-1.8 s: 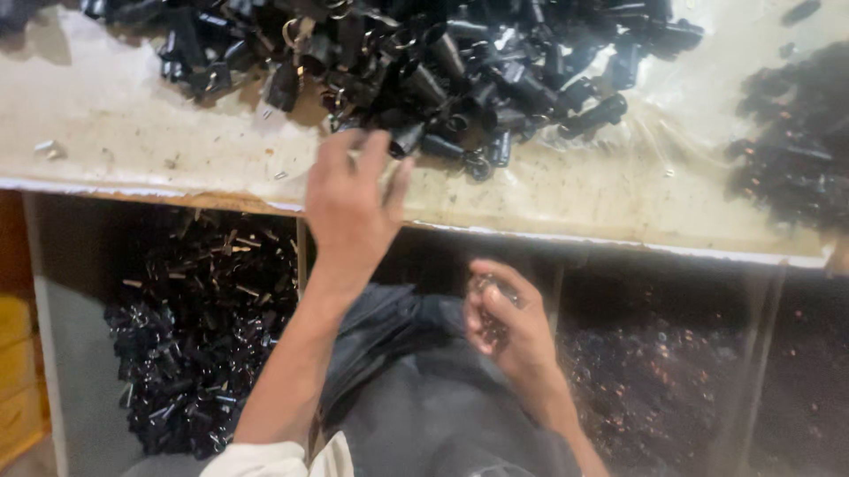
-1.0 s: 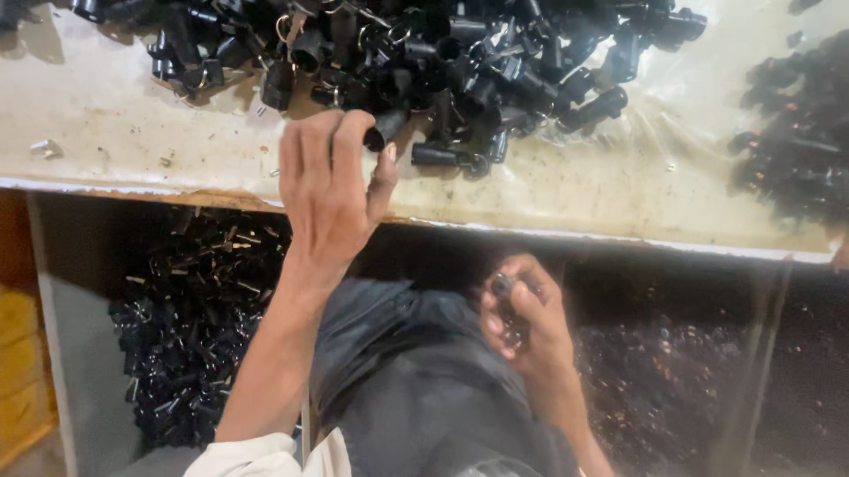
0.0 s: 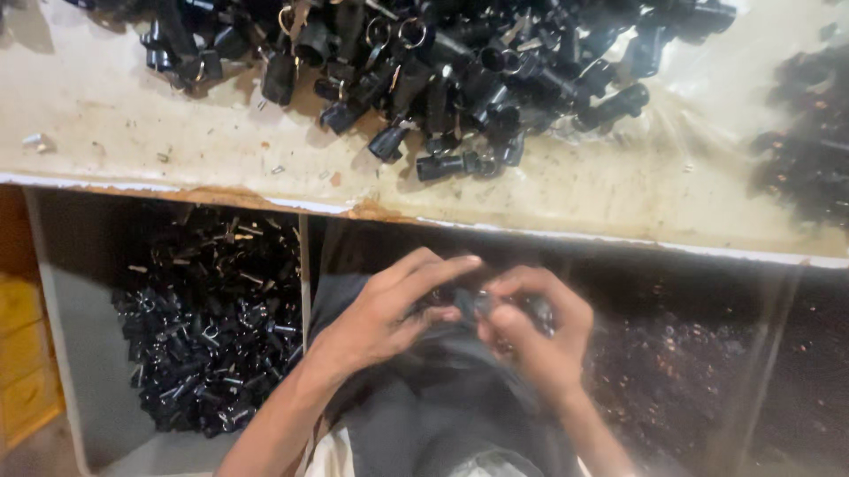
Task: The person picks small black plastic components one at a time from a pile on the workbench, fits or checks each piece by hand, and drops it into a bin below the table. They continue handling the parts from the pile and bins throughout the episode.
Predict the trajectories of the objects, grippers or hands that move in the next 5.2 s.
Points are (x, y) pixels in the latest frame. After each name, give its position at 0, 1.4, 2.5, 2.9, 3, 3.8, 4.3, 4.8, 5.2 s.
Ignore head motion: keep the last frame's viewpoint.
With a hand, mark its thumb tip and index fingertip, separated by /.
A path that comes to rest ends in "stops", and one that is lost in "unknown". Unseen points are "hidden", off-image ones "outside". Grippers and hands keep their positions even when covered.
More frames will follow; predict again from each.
black plastic lock barrel with keys: hidden hidden (419, 222) (451, 273) (446, 281) hidden hidden hidden hidden
left hand: (455, 320)/(468, 257) (415, 273)/(434, 278) (436, 245)/(439, 195) (456, 298)/(476, 284) (454, 300)/(466, 274) (450, 275)/(449, 235) (334, 233)/(339, 237) (427, 122)/(418, 92) (433, 151)/(426, 121)
right hand: (488, 300)/(493, 282) (436, 276)/(442, 261) (496, 225)/(495, 206) (523, 204)/(524, 184) (528, 197)/(531, 176) (478, 226)/(477, 217) (473, 208)/(466, 212) (488, 185)/(472, 200) (502, 175)/(486, 186)

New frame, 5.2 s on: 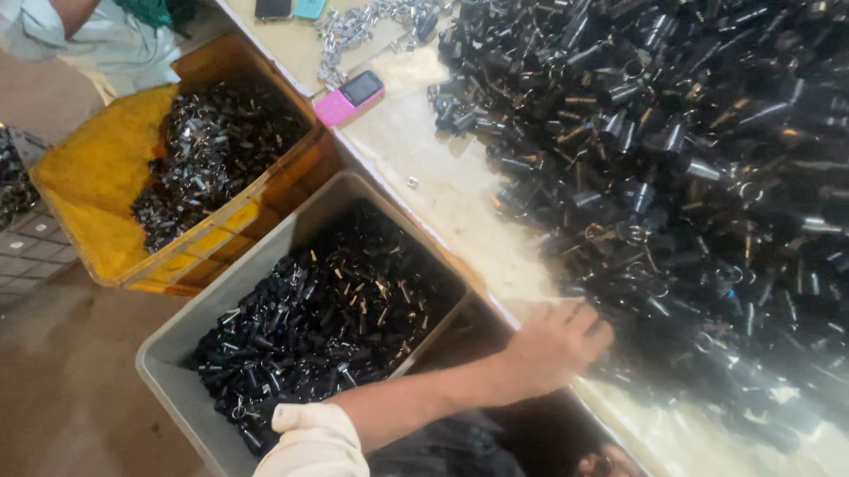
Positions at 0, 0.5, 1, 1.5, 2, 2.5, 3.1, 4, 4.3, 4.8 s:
black plastic lock barrel with keys: hidden (605, 316) (554, 432) (553, 447) (555, 438) (553, 435) hidden hidden hidden hidden
black plastic lock barrel with keys: hidden hidden hidden hidden hidden hidden hidden hidden (598, 320) (576, 427)
left hand: (591, 352)/(605, 330) (624, 338)/(636, 307) (564, 457)/(578, 424) (559, 467)/(601, 427) (561, 455)/(586, 413) (562, 447)/(572, 417) (571, 385)/(567, 408) (592, 357)/(601, 334) (582, 337)/(592, 308) (591, 457)/(601, 430)
right hand: (606, 414)/(583, 412) (606, 416)/(585, 413) (596, 409)/(579, 405) (592, 407)/(576, 402) (579, 410)/(565, 404) (571, 406)/(560, 400) (558, 409)/(555, 398) (559, 413)/(548, 396) (586, 426)/(570, 400) (582, 422)/(571, 417)

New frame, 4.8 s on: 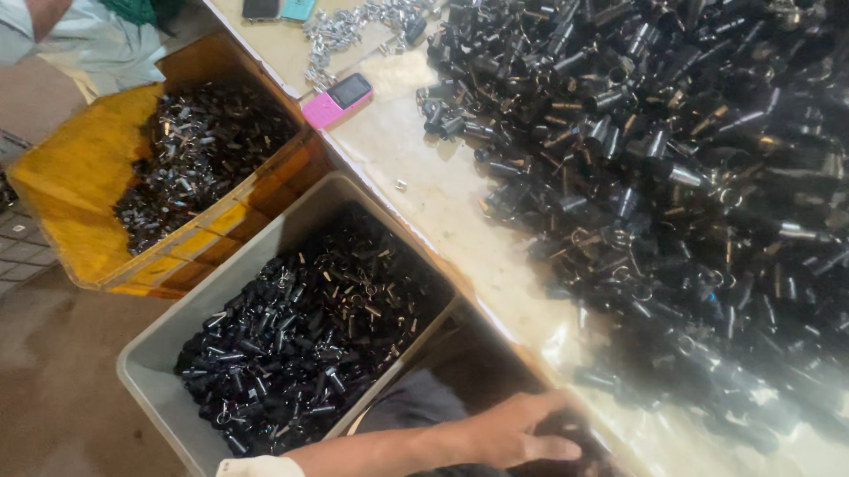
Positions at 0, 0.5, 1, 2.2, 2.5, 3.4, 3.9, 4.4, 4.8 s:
black plastic lock barrel with keys: (562, 429) (552, 445) hidden hidden hidden hidden hidden hidden hidden
black plastic lock barrel with keys: hidden hidden hidden (531, 408) (518, 426) hidden hidden hidden hidden
black plastic lock barrel with keys: hidden hidden (563, 296) (563, 296) (563, 296) (563, 296) (521, 301) (510, 429) (520, 453)
handful of small black and copper inserts: hidden hidden hidden outside (549, 467) outside outside outside outside
left hand: (577, 460)/(587, 432) (554, 459)/(572, 425) (521, 473)/(560, 433) (538, 424)/(560, 392) (503, 431)/(554, 395) (489, 345)/(492, 331) (548, 335)/(535, 300) (527, 458)/(541, 431) (518, 467)/(567, 427)
right hand: (569, 424)/(559, 419) (557, 435)/(564, 429) (537, 461)/(543, 455) outside/(573, 450) (528, 441)/(550, 432) (506, 462)/(482, 444) outside/(582, 442) outside/(554, 468) (540, 456)/(554, 450)

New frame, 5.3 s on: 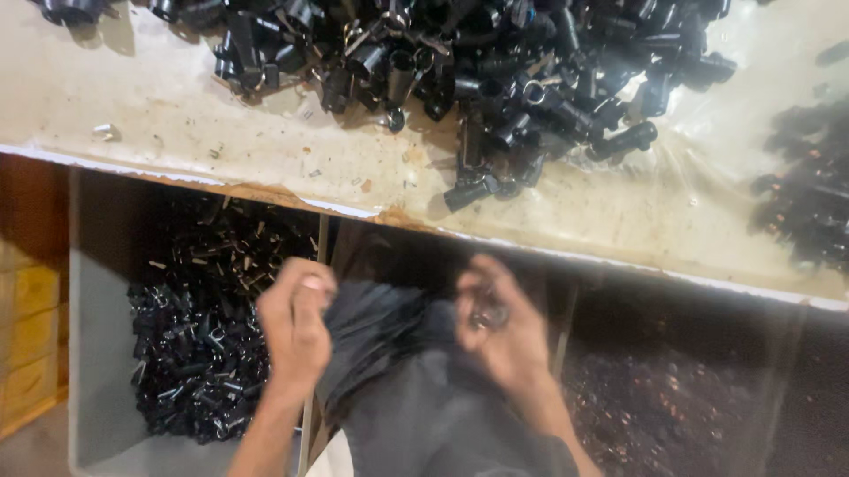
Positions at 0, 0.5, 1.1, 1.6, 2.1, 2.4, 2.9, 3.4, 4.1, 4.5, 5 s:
black plastic lock barrel with keys: (467, 195) (462, 194) (476, 297) (454, 293) hidden hidden hidden hidden hidden hidden hidden
black plastic lock barrel with keys: (470, 143) (470, 143) (470, 143) (470, 143) (470, 143) (470, 143) (455, 218) (481, 280) hidden hidden hidden
handful of small black and copper inserts: (486, 309) (499, 314) (518, 315) (483, 297) (470, 298) (484, 314) (526, 299) (517, 305) (494, 324) (521, 300) (522, 289)
left hand: (322, 272)/(332, 277) (458, 213)/(450, 175) (466, 308)/(478, 269) (459, 310)/(463, 262) (403, 275)/(406, 274) (389, 225)/(380, 220) (466, 243)/(447, 204) (460, 291)/(491, 249) (391, 233)/(390, 223) (480, 135)/(469, 105) (498, 151)/(478, 111)
right hand: (497, 283)/(473, 272) (509, 292)/(491, 268) (491, 304)/(499, 287) (461, 282)/(462, 282) (464, 285)/(457, 267) (486, 280)/(467, 271) (540, 287)/(533, 270) (488, 288)/(505, 270) (498, 288)/(484, 278) (524, 295)/(512, 277) (538, 285)/(527, 267)

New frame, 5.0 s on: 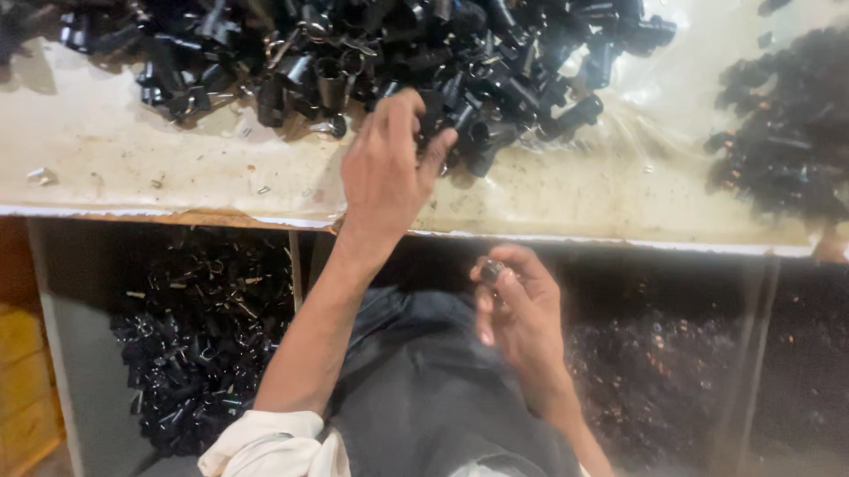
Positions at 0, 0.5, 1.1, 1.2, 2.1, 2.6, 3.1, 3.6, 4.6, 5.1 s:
black plastic lock barrel with keys: (428, 126) (413, 212) (407, 291) (432, 294) hidden hidden hidden hidden hidden hidden
black plastic lock barrel with keys: hidden (455, 128) (455, 128) (455, 128) (455, 128) (442, 178) (428, 231) (447, 293) hidden hidden
handful of small black and copper inserts: (492, 276) (506, 277) (470, 292) (468, 296) hidden hidden (524, 285) (478, 303) hidden hidden
left hand: (452, 142)/(424, 104) (439, 242)/(423, 207) (429, 313)/(429, 262) (437, 312)/(443, 260) (307, 272)/(300, 260) (453, 147)/(442, 116) (465, 270)/(445, 230) (438, 308)/(466, 258) (397, 290)/(397, 288) (476, 162)/(480, 110)
right hand: (507, 270)/(496, 253) (534, 276)/(508, 263) (489, 288)/(482, 277) (468, 297)/(471, 283) (389, 207)/(398, 194) (571, 270)/(572, 249) (533, 295)/(535, 279) (462, 299)/(467, 285) (461, 280)/(454, 268) (489, 279)/(472, 266)

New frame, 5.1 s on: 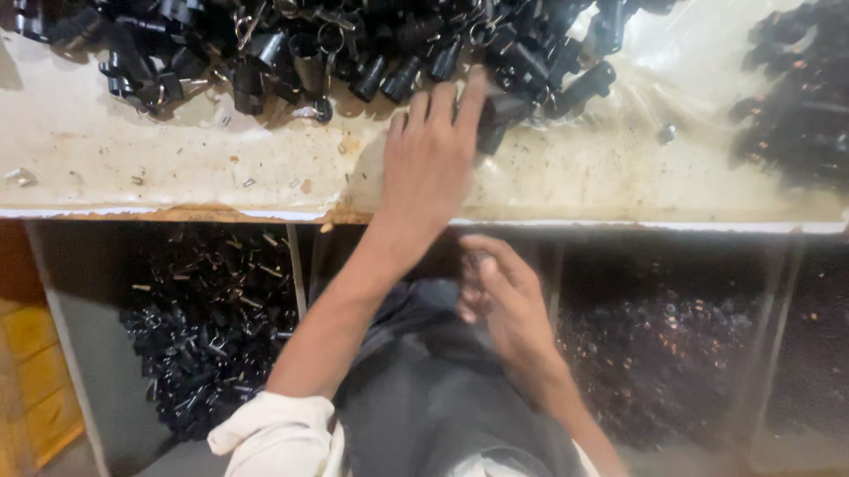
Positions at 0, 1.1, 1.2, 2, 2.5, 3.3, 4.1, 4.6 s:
black plastic lock barrel with keys: hidden hidden hidden hidden hidden (564, 233) (486, 286) (472, 296)
left hand: (474, 143)/(476, 85) (344, 285)/(354, 288) (304, 273)/(308, 278) (232, 284)/(210, 286) (529, 158)/(555, 103) (553, 250)/(577, 209) (505, 298)/(503, 275) (492, 310)/(492, 283)
right hand: (491, 266)/(474, 252) (533, 266)/(532, 259) (564, 260)/(572, 251) (543, 247)/(557, 236) (535, 271)/(546, 243) (548, 277)/(551, 274) (561, 279)/(565, 266) (623, 263)/(617, 244)

